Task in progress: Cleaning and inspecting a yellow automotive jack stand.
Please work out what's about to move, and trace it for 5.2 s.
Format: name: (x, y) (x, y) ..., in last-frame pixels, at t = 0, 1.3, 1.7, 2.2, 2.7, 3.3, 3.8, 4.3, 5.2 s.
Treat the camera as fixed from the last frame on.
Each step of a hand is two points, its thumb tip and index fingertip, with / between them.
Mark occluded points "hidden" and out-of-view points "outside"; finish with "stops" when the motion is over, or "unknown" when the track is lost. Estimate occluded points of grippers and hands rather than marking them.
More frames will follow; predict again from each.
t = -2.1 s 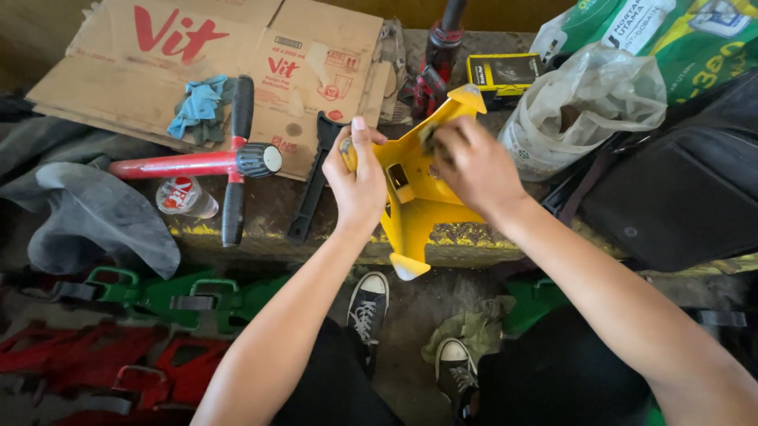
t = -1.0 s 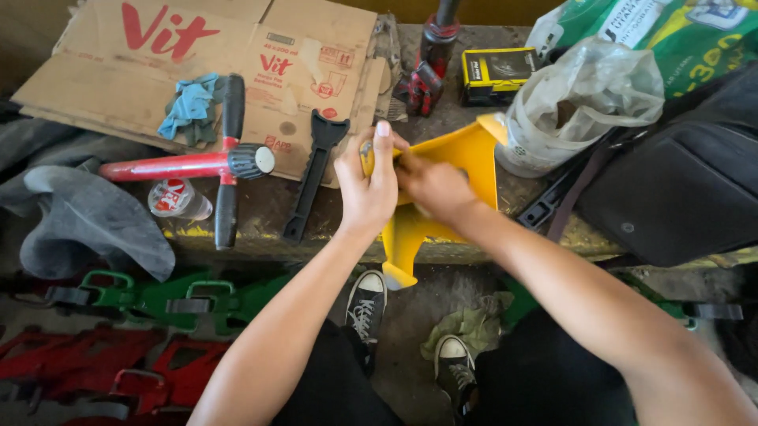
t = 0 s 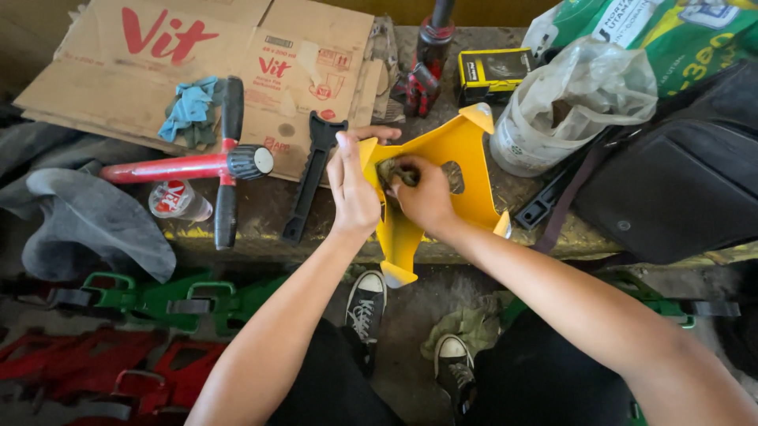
yellow jack stand: (434, 192) (429, 200) (430, 198) (426, 197) (424, 198) (424, 197) stops
small olive-green rag: (397, 175) (393, 191) (395, 193) (395, 193) (395, 193) (389, 197) (392, 205) (398, 188) (389, 186)
left hand: (345, 134)/(388, 134) (347, 136)/(385, 152) (352, 133)/(387, 150) (346, 135)/(382, 150) (342, 136)/(377, 151) (342, 135)/(377, 150) (342, 131)/(378, 148) (335, 133)/(374, 148) (342, 136)/(379, 152)
right hand: (396, 177)/(399, 161) (389, 213)/(390, 196) (393, 213)/(390, 199) (391, 206)/(386, 198) (378, 205)/(391, 202) (384, 186)/(379, 183) (380, 199)/(379, 190) (412, 185)/(401, 170) (400, 201)/(394, 194)

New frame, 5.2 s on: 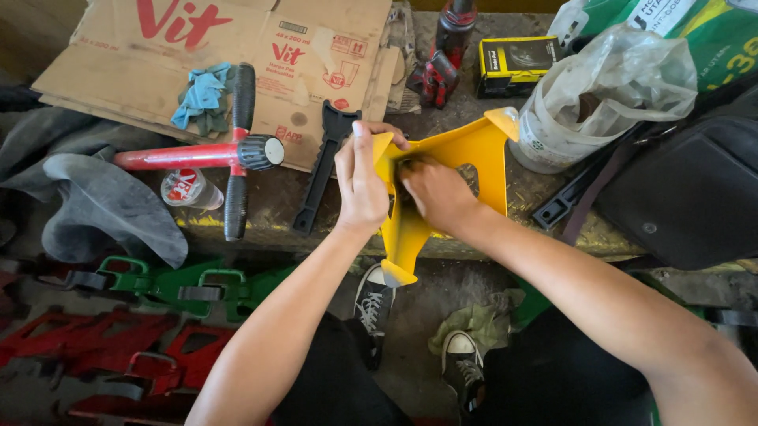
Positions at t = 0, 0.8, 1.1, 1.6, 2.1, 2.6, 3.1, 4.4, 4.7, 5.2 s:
yellow jack stand: (438, 192) (440, 194) (439, 192) (440, 193) (442, 194) (445, 198) (444, 194) (441, 188) (437, 183) (432, 176)
small olive-green rag: (406, 176) (406, 195) (411, 194) (415, 202) (409, 198) (433, 218) (447, 223) (471, 145) (475, 202) (483, 188)
left hand: (359, 125)/(398, 142) (361, 127)/(397, 146) (353, 125)/(393, 142) (358, 126)/(397, 143) (361, 127)/(399, 142) (367, 128)/(405, 146) (358, 124)/(400, 139) (355, 117)/(395, 133) (348, 118)/(387, 133) (332, 117)/(373, 129)
right hand: (417, 192)/(412, 185) (417, 196)/(418, 197) (418, 193)/(418, 185) (419, 215)/(410, 202) (425, 200)/(420, 198) (449, 209)/(448, 207) (458, 202)/(455, 202) (485, 151)/(496, 142) (503, 203)/(508, 194) (503, 199)/(512, 188)

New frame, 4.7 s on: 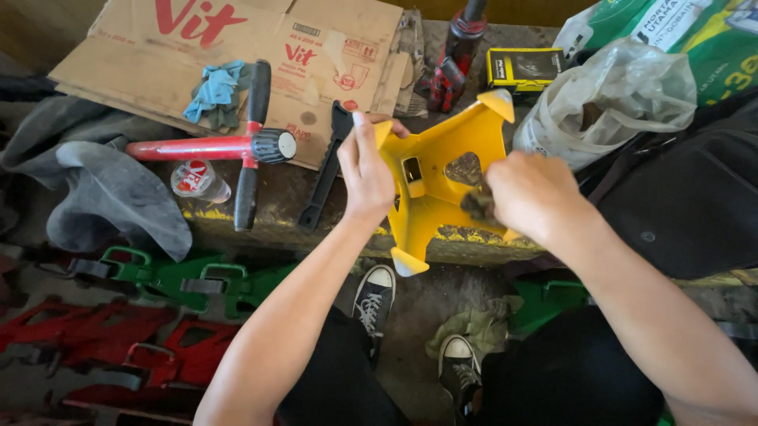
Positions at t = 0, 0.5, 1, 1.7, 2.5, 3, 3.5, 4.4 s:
small olive-green rag: (478, 204) (487, 189) (424, 166) (454, 205) (435, 219) (442, 206) (422, 190) (404, 231)
left hand: (363, 115)/(398, 132) (347, 114)/(385, 128) (354, 116)/(390, 130) (359, 115)/(397, 133) (369, 118)/(405, 137) (364, 115)/(401, 133) (358, 115)/(394, 133) (368, 118)/(405, 136)
right hand: (505, 205)/(510, 197) (506, 200)/(515, 190) (454, 178)/(449, 174) (492, 204)/(493, 206) (462, 224)/(438, 211) (470, 208)/(468, 206) (450, 197)/(444, 188) (411, 239)/(400, 224)

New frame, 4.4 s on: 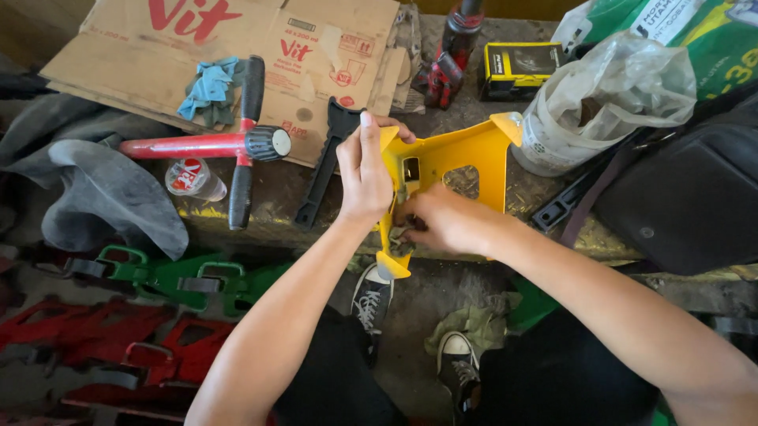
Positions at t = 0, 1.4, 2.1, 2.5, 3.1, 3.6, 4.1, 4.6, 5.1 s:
yellow jack stand: (442, 192) (440, 189) (447, 185) (445, 192) (446, 180) (458, 183) (430, 186) (425, 193) (427, 195)
small olive-green rag: (403, 231) (427, 162) (514, 167) (509, 197) (464, 169) (469, 167) (453, 176) (449, 184) (451, 184)
left hand: (364, 117)/(402, 135) (356, 112)/(395, 131) (359, 111)/(397, 131) (367, 115)/(403, 137) (373, 110)/(394, 126) (420, 134)/(414, 144) (391, 118)/(384, 124) (392, 127)/(392, 138) (394, 130)/(394, 144)
right hand: (409, 238)/(398, 224) (445, 176)/(445, 158) (505, 105)/(484, 119) (478, 122)/(447, 153) (494, 113)/(455, 134) (502, 113)/(472, 138) (474, 126)/(461, 124) (461, 143)/(450, 127) (461, 121)/(453, 156)

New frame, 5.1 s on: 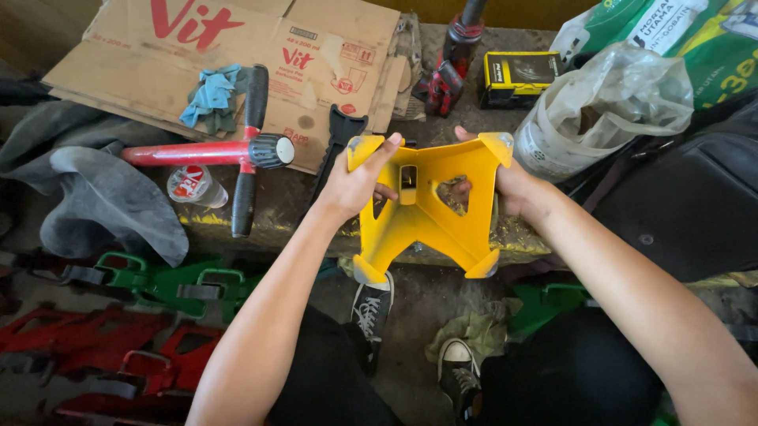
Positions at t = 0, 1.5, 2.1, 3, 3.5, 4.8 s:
yellow jack stand: (428, 202) (460, 217) (457, 197) (458, 203) (457, 201) (436, 164)
small olive-green rag: (451, 192) (471, 194) (473, 178) hidden hidden hidden
left hand: (396, 138)/(395, 152) (436, 233)/(440, 178) (416, 216)/(428, 183) (441, 235)/(437, 162) (430, 267)/(417, 155) (435, 189)/(404, 158)
right hand: (461, 130)/(453, 164) (477, 145)/(457, 175) (482, 148)/(463, 158) (460, 160)/(478, 190) (459, 163)/(472, 190) (446, 159)/(451, 138)

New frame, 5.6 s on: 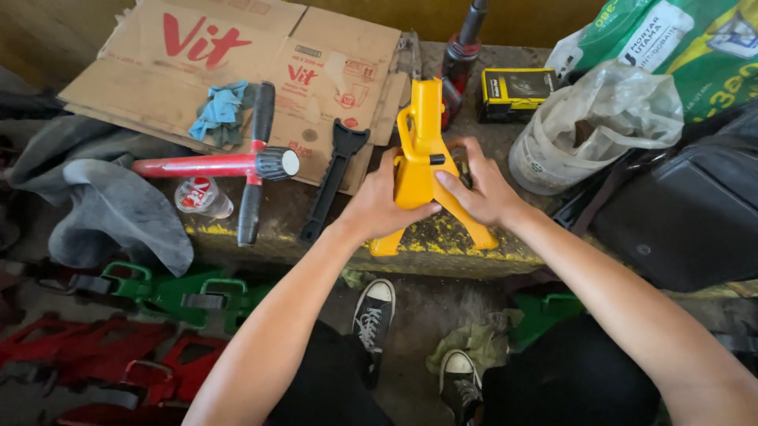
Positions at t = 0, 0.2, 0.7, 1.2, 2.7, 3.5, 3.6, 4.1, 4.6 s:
yellow jack stand: (429, 175) (427, 176) (430, 207) (435, 212) (432, 206) (433, 206) (433, 206) (432, 211) (431, 216)
small olive-green rag: hidden hidden (488, 131) (457, 145) (445, 153) (441, 138) (443, 138) (447, 144) hidden
left hand: (436, 207)/(404, 145) (429, 180)/(403, 148) (450, 211)/(421, 159) (455, 231)/(439, 176) (454, 212)/(426, 159) (453, 217)/(434, 169) (454, 214)/(431, 163) (454, 227)/(433, 165) (450, 236)/(443, 198)
right hand: (440, 175)/(448, 143) (444, 168)/(447, 147) (477, 149)/(487, 117) (435, 164)/(454, 118) (469, 151)/(468, 139) (453, 147)/(456, 126) (463, 135)/(459, 123) (462, 138)/(450, 113) (459, 136)/(458, 144)

